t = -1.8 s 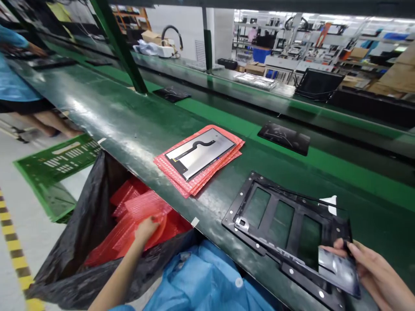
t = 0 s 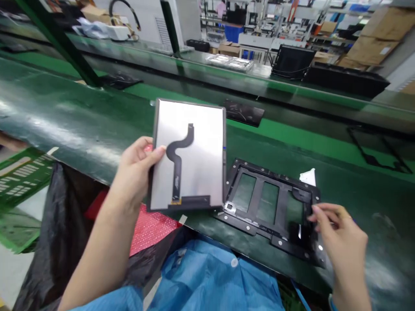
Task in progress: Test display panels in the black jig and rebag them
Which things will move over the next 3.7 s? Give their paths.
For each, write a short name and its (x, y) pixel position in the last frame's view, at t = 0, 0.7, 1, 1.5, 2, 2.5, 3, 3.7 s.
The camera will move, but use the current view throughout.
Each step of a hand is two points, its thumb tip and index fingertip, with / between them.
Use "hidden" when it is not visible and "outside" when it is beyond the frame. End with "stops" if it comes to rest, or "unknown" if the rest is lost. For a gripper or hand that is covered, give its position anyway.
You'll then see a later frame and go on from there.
display panel with flex cable: (188, 155) (246, 185) (212, 168) (261, 194) (297, 218) (287, 216) (285, 215) (280, 212)
thin black plastic frame: (282, 215) (299, 215) (299, 215) (299, 215) hidden hidden hidden hidden
left hand: (169, 148)/(158, 146) (239, 174)/(225, 169) (210, 161)/(205, 145) (255, 182)/(257, 173) (226, 185)/(226, 165) (235, 200)/(236, 175) (233, 200)/(240, 188) (232, 196)/(238, 188)

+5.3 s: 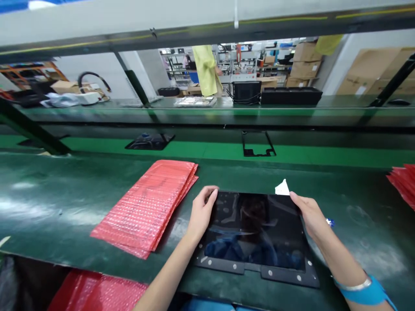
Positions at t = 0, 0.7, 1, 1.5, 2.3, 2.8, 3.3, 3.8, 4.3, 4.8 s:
display panel with flex cable: (253, 229) (240, 203) (254, 187) (277, 144) (267, 148) stops
display panel with flex cable: hidden hidden hidden hidden hidden hidden (160, 198) (165, 193) (166, 189) (154, 197)
thin black plastic frame: (258, 143) (258, 143) (258, 143) (234, 138) (247, 150) (263, 235) (260, 239) (261, 235) stops
red bubble wrap bag: (146, 206) (146, 206) (146, 206) (146, 206) (146, 206) (138, 211) outside stops
right hand: (288, 193)/(286, 210) (276, 202)/(273, 209) (288, 193)/(286, 199) (297, 148)/(295, 151) (260, 152)/(256, 157) (308, 229)/(298, 227) (289, 223)/(303, 247) (300, 215)/(315, 242) (318, 213)/(319, 231) (331, 216)/(327, 230)

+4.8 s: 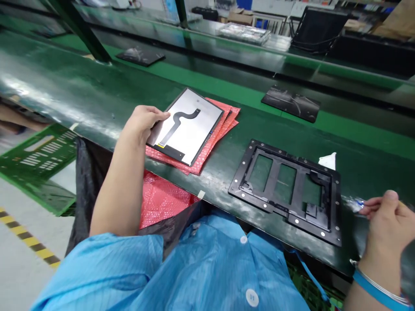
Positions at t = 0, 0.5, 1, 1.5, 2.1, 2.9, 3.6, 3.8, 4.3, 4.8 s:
display panel with flex cable: (186, 126) (235, 151) (259, 171) (240, 160) (284, 146) (304, 196) (305, 194) (304, 193) (303, 192) (285, 188)
left hand: (169, 115)/(161, 117) (226, 137)/(216, 128) (271, 153)/(255, 140) (249, 142)/(241, 132) (284, 150)/(288, 136) (250, 176)/(250, 153) (249, 176)/(259, 167) (253, 180)/(259, 168) (253, 181)/(259, 169) (281, 203)/(292, 184)
right hand: (382, 194)/(366, 205) (308, 173)/(305, 172) (312, 175)/(307, 173) (363, 193)/(362, 200) (327, 181)/(316, 170) (326, 185)/(333, 184) (326, 182)/(328, 181) (327, 182)/(328, 182) (325, 180)/(330, 187) unknown

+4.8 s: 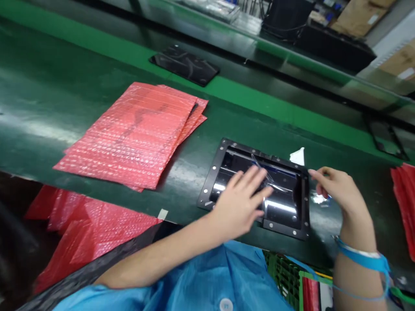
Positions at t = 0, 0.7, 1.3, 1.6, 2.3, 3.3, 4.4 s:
display panel with flex cable: (261, 190) (275, 187) (307, 187) (306, 185) (294, 152) (325, 123) (234, 77)
thin black plastic frame: (386, 138) (386, 138) (386, 138) (386, 138) (386, 138) (386, 138) (325, 112)
left hand: (258, 210)/(267, 189) (281, 189)/(286, 174) (279, 156)/(283, 151) (267, 146)/(269, 138) (225, 113)/(212, 130) (258, 146)/(241, 153) (243, 144)/(245, 133)

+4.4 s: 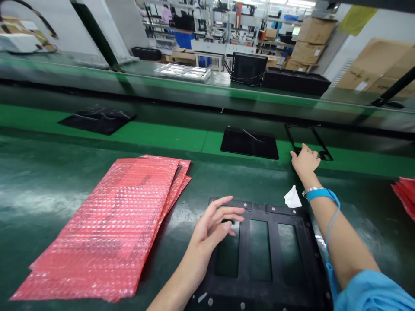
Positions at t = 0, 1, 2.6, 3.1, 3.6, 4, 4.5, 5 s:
display panel with flex cable: hidden hidden (143, 205) (143, 203) (122, 230) (229, 260) (212, 255) (228, 263)
thin black plastic frame: (309, 143) (268, 259) (274, 272) stops
red bubble wrap bag: (107, 225) (115, 235) outside stops
left hand: (231, 219)/(233, 199) (129, 217)/(128, 213) (27, 278)/(30, 257) (119, 201)/(109, 202) (77, 255)/(61, 239) (209, 287)/(193, 253) (196, 273)/(176, 245) (210, 281)/(203, 242)
right hand: (293, 153)/(300, 146) (328, 300)/(305, 267) unknown

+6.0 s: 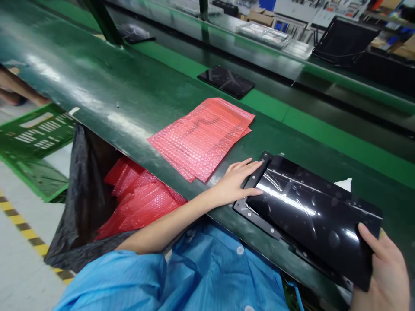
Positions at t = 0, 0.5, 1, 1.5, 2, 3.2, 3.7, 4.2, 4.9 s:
display panel with flex cable: (313, 218) (312, 219) (313, 220) (312, 217) (299, 209) (299, 200) (308, 202) (308, 177) (332, 165)
left hand: (264, 196)/(266, 164) (264, 203)/(267, 169) (260, 200)/(268, 184) (262, 198)/(268, 184) (285, 216)/(289, 197) (329, 186)/(330, 175) (297, 147)/(278, 155) (265, 132)/(260, 137) (302, 149)/(289, 155)
right hand: (350, 222)/(352, 213) (346, 221)/(348, 213) (345, 220)/(348, 213) (342, 216)/(345, 224) (360, 202)/(365, 224) (376, 193)/(360, 210) (388, 191)/(365, 210) (398, 195)/(382, 225) (395, 194)/(363, 204)

